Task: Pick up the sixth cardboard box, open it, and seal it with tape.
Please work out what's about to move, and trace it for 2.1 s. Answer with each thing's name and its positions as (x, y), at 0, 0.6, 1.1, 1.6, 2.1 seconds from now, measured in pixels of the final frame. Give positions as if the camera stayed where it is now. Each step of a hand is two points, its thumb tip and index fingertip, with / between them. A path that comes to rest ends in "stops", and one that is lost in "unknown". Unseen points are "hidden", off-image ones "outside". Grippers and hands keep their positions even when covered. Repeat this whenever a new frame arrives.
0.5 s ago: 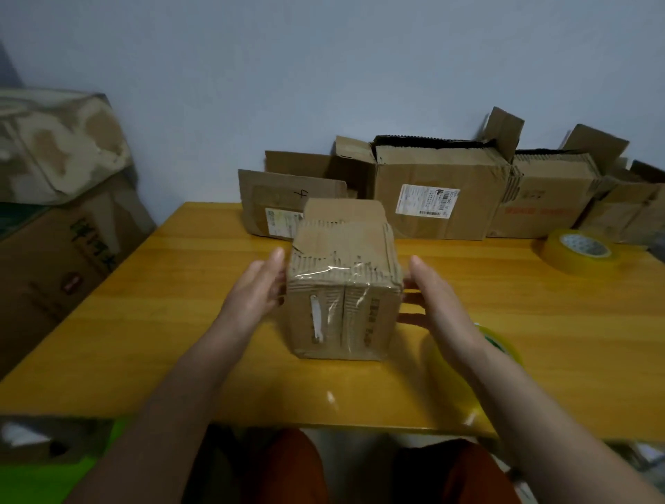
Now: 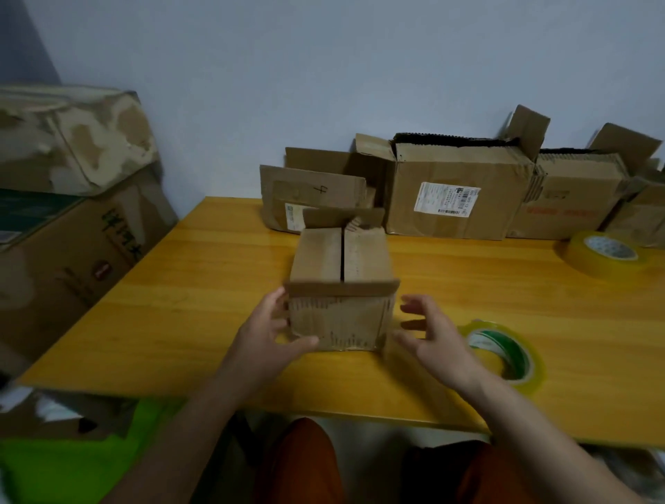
small open cardboard box: (342, 285) (220, 260) (216, 205) (223, 199) (223, 199)
left hand: (317, 339)/(288, 281) (207, 280)/(167, 262) (200, 218)/(167, 199) (323, 284)/(314, 251) (443, 341)/(437, 301)
right hand: (391, 330)/(397, 295) (263, 274)/(260, 246) (246, 233)/(240, 204) (381, 267)/(374, 267) (498, 377)/(482, 344)

